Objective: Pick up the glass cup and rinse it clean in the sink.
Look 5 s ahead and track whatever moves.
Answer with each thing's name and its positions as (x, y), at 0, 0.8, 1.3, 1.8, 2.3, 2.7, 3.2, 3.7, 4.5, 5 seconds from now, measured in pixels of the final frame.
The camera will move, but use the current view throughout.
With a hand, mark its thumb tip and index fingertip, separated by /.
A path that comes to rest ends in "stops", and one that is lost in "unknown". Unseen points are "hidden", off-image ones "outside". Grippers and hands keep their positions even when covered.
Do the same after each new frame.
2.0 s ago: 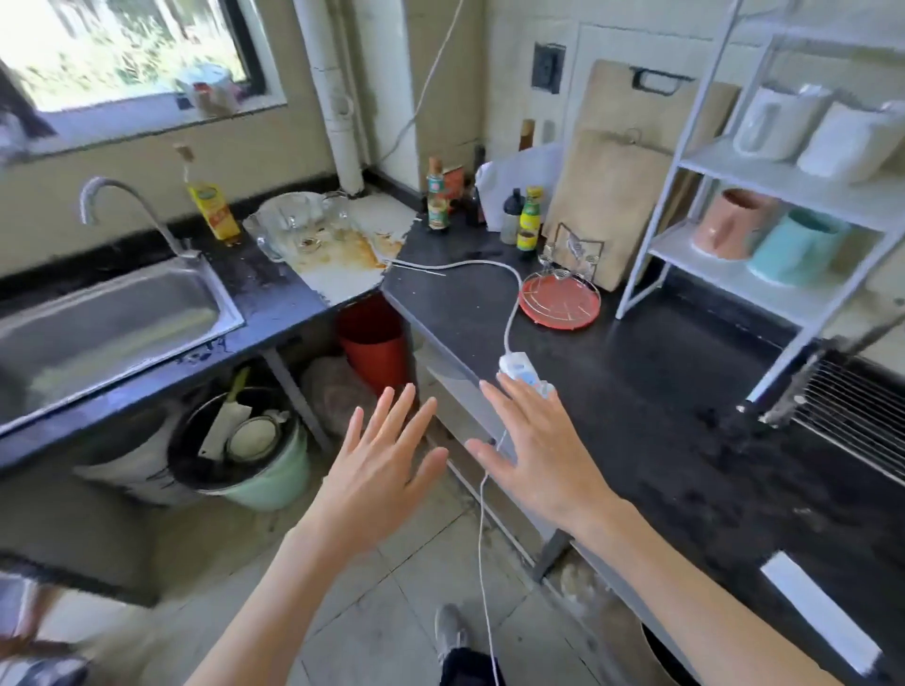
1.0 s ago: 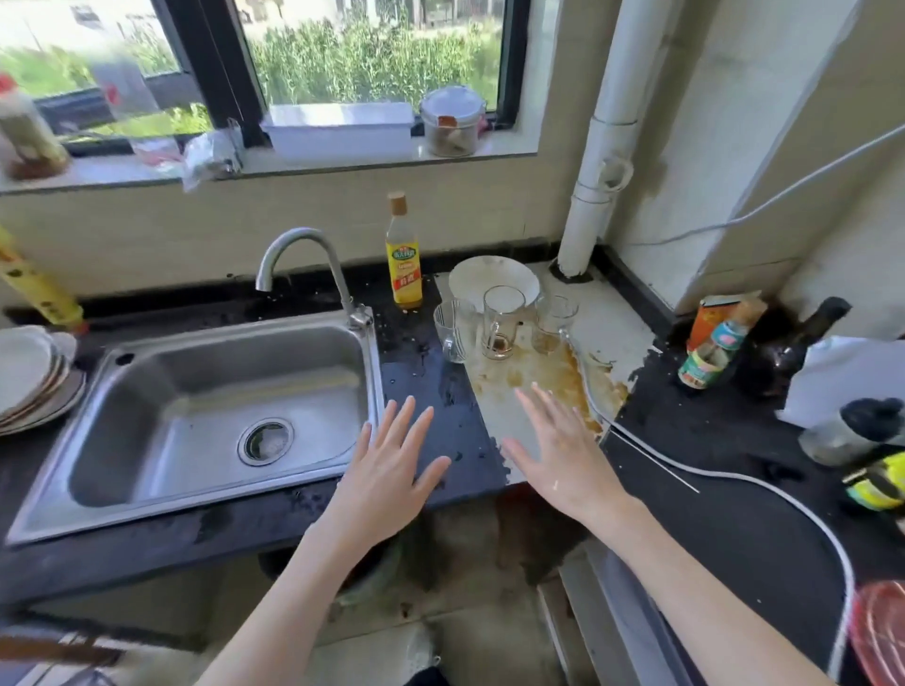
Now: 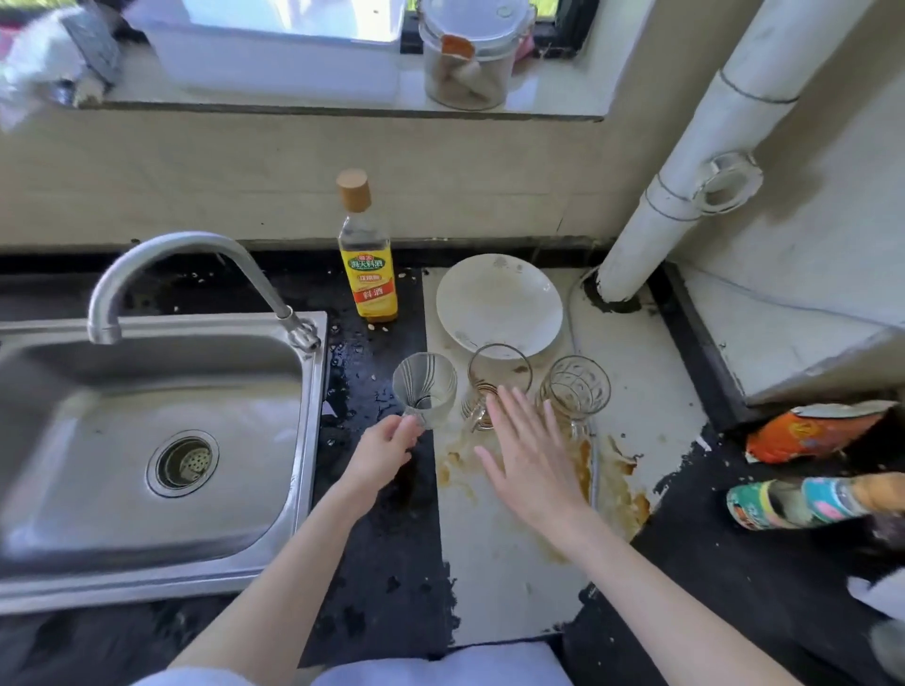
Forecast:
ribbed glass mug: (424, 390) (160, 459) (174, 425) (193, 397) (182, 415) (177, 425) (163, 429) (166, 427) (179, 424) (179, 430)
metal faucet handle: (304, 337) (304, 337) (304, 337) (295, 338) (275, 343) stops
left hand: (414, 416)/(423, 431) (124, 478)/(108, 516) (139, 433)/(125, 468) (161, 401)/(146, 430) (148, 413)/(117, 442) (129, 397)/(86, 426) (125, 409)/(114, 416) (86, 380)/(144, 378) (121, 378)/(146, 364) (129, 382)/(139, 378)
right hand: (476, 439)/(489, 384) (251, 453)/(266, 402) (261, 369)/(301, 334) (266, 383)/(288, 343) (240, 385)/(271, 363) (193, 385)/(172, 397) (140, 398)/(154, 403) (149, 386)/(147, 394) (158, 390)/(165, 396) (182, 402)/(146, 415)

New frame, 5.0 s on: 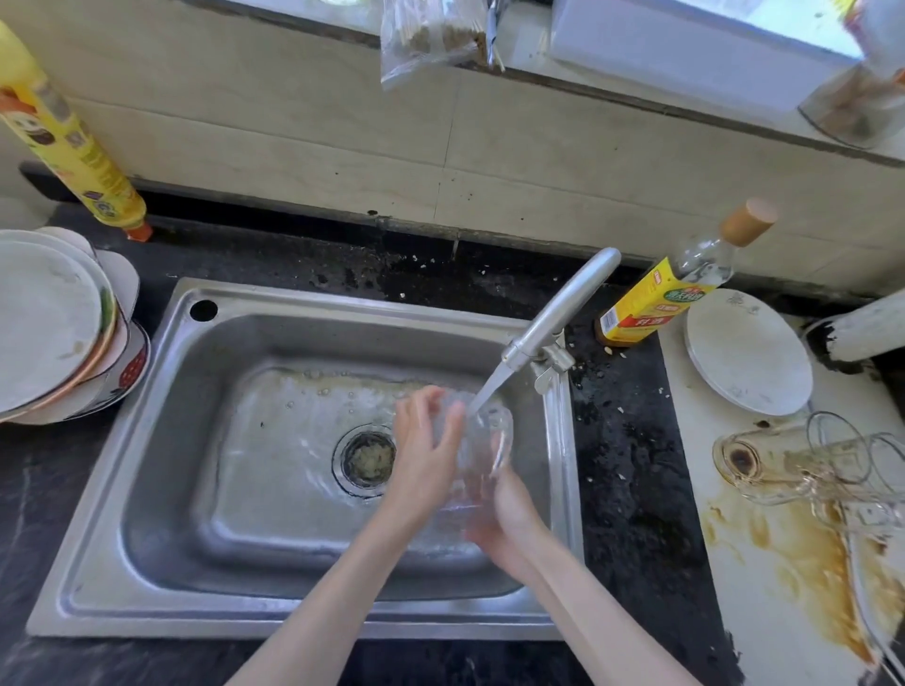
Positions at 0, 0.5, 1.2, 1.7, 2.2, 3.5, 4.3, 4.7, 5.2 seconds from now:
ribbed glass mug: (472, 453) (469, 441) (473, 435) (491, 454) (482, 441) (487, 432) (467, 425) (440, 434) (461, 433)
left hand: (464, 402)/(452, 392) (476, 390)/(443, 381) (427, 352)/(446, 354) (469, 443)/(484, 413) (452, 444)/(482, 403) (458, 465)/(488, 445) (473, 470)/(473, 475) (463, 471)/(476, 432) (474, 460)/(487, 437)
right hand: (490, 424)/(441, 432) (503, 415)/(454, 425) (499, 403)/(467, 417) (517, 409)/(490, 432) (521, 378)/(488, 414) (521, 380)/(475, 429) (504, 388)/(463, 406) (456, 386)/(434, 412) (485, 385)/(464, 406)

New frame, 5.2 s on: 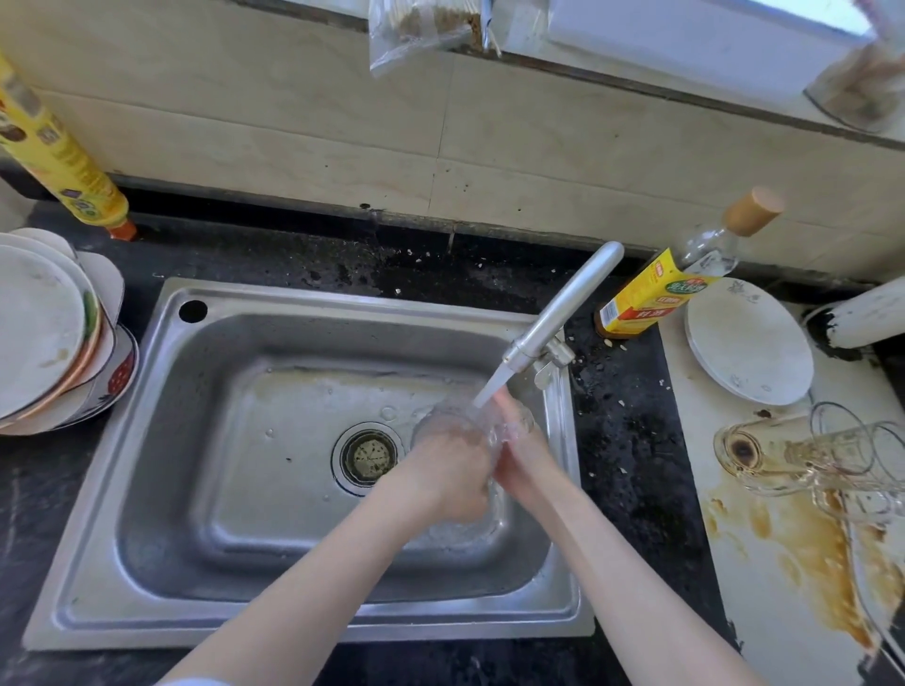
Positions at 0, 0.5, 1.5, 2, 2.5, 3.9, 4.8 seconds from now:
ribbed glass mug: (461, 433) (474, 431) (471, 414) (475, 435) (479, 432) (485, 413) (488, 421)
left hand: (475, 461)/(487, 436) (464, 485)/(480, 457) (474, 464)/(475, 462) (494, 446)/(516, 439) (481, 389)/(497, 406) (510, 449)/(512, 444) (493, 415)/(500, 418)
right hand: (485, 383)/(464, 404) (492, 383)/(477, 403) (501, 389)/(470, 410) (490, 371)/(466, 407) (497, 398)/(474, 404) (522, 390)/(471, 417) (513, 397)/(476, 401)

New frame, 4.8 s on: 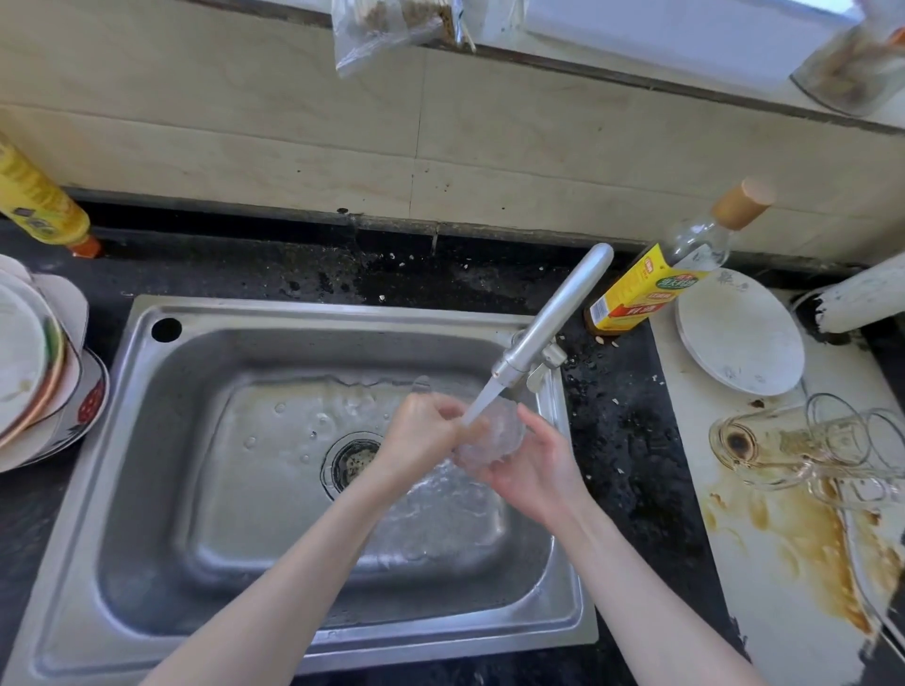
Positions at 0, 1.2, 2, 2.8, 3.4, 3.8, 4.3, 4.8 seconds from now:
ribbed glass mug: (481, 431) (477, 422) (460, 460) (469, 434) (477, 428) (467, 435) stops
left hand: (485, 425)/(493, 429) (509, 444)/(498, 446) (433, 379)/(432, 422) (447, 393)/(427, 361) (475, 369)/(457, 339) (443, 382)/(447, 372) (491, 471)/(449, 403) (484, 477)/(449, 402)
right hand: (505, 405)/(467, 410) (508, 423)/(478, 429) (452, 423)/(457, 429) (508, 403)/(446, 420) (514, 396)/(454, 395) (491, 388)/(447, 391) (498, 404)/(459, 400) (521, 395)/(512, 392)

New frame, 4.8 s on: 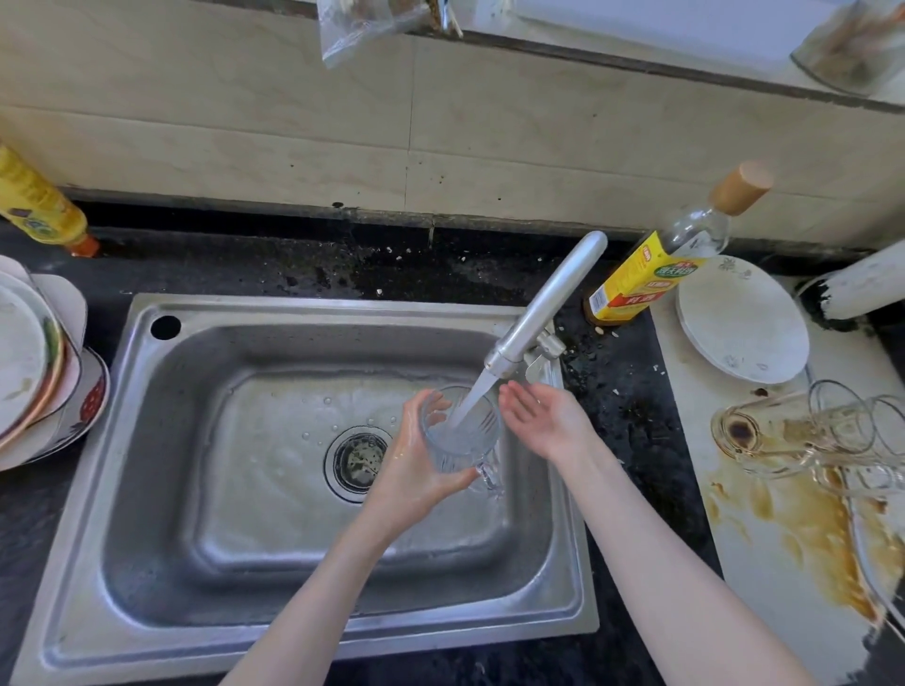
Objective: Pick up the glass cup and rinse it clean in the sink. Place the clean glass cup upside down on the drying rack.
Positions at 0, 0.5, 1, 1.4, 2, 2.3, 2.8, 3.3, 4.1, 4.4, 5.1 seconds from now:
ribbed glass mug: (460, 429) (468, 405) (457, 374) (471, 414) (497, 502) (561, 633) hidden hidden hidden hidden hidden
left hand: (482, 469)/(446, 394) (481, 450)/(449, 370) (485, 413)/(432, 347) (485, 463)/(451, 378) (472, 518)/(448, 436) (478, 552)/(472, 461) outside unknown
right hand: (519, 387)/(510, 384) (577, 340)/(551, 343) (498, 397)/(470, 440) (500, 373)/(472, 395) (475, 453)/(508, 414) (498, 523)/(548, 454) outside unknown

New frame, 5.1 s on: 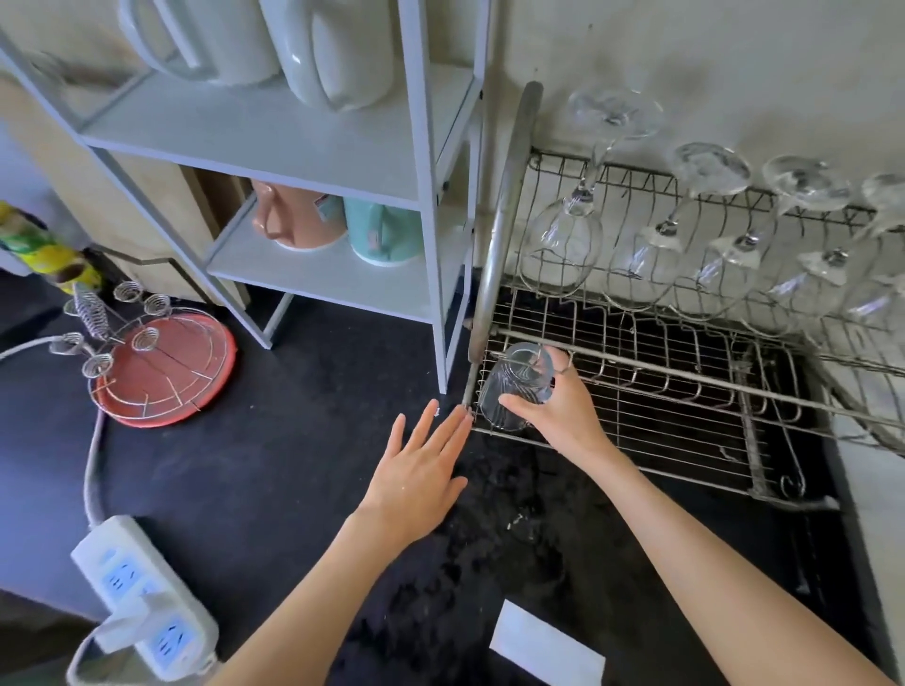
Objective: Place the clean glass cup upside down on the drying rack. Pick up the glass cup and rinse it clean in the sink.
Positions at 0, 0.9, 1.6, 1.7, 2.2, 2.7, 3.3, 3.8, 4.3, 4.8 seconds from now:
ribbed glass mug: (518, 386) outside hidden hidden hidden hidden hidden hidden hidden hidden
left hand: (466, 467)/(467, 403) outside outside outside outside outside outside outside outside outside
right hand: (494, 398)/(530, 350) outside outside outside outside outside outside outside outside outside

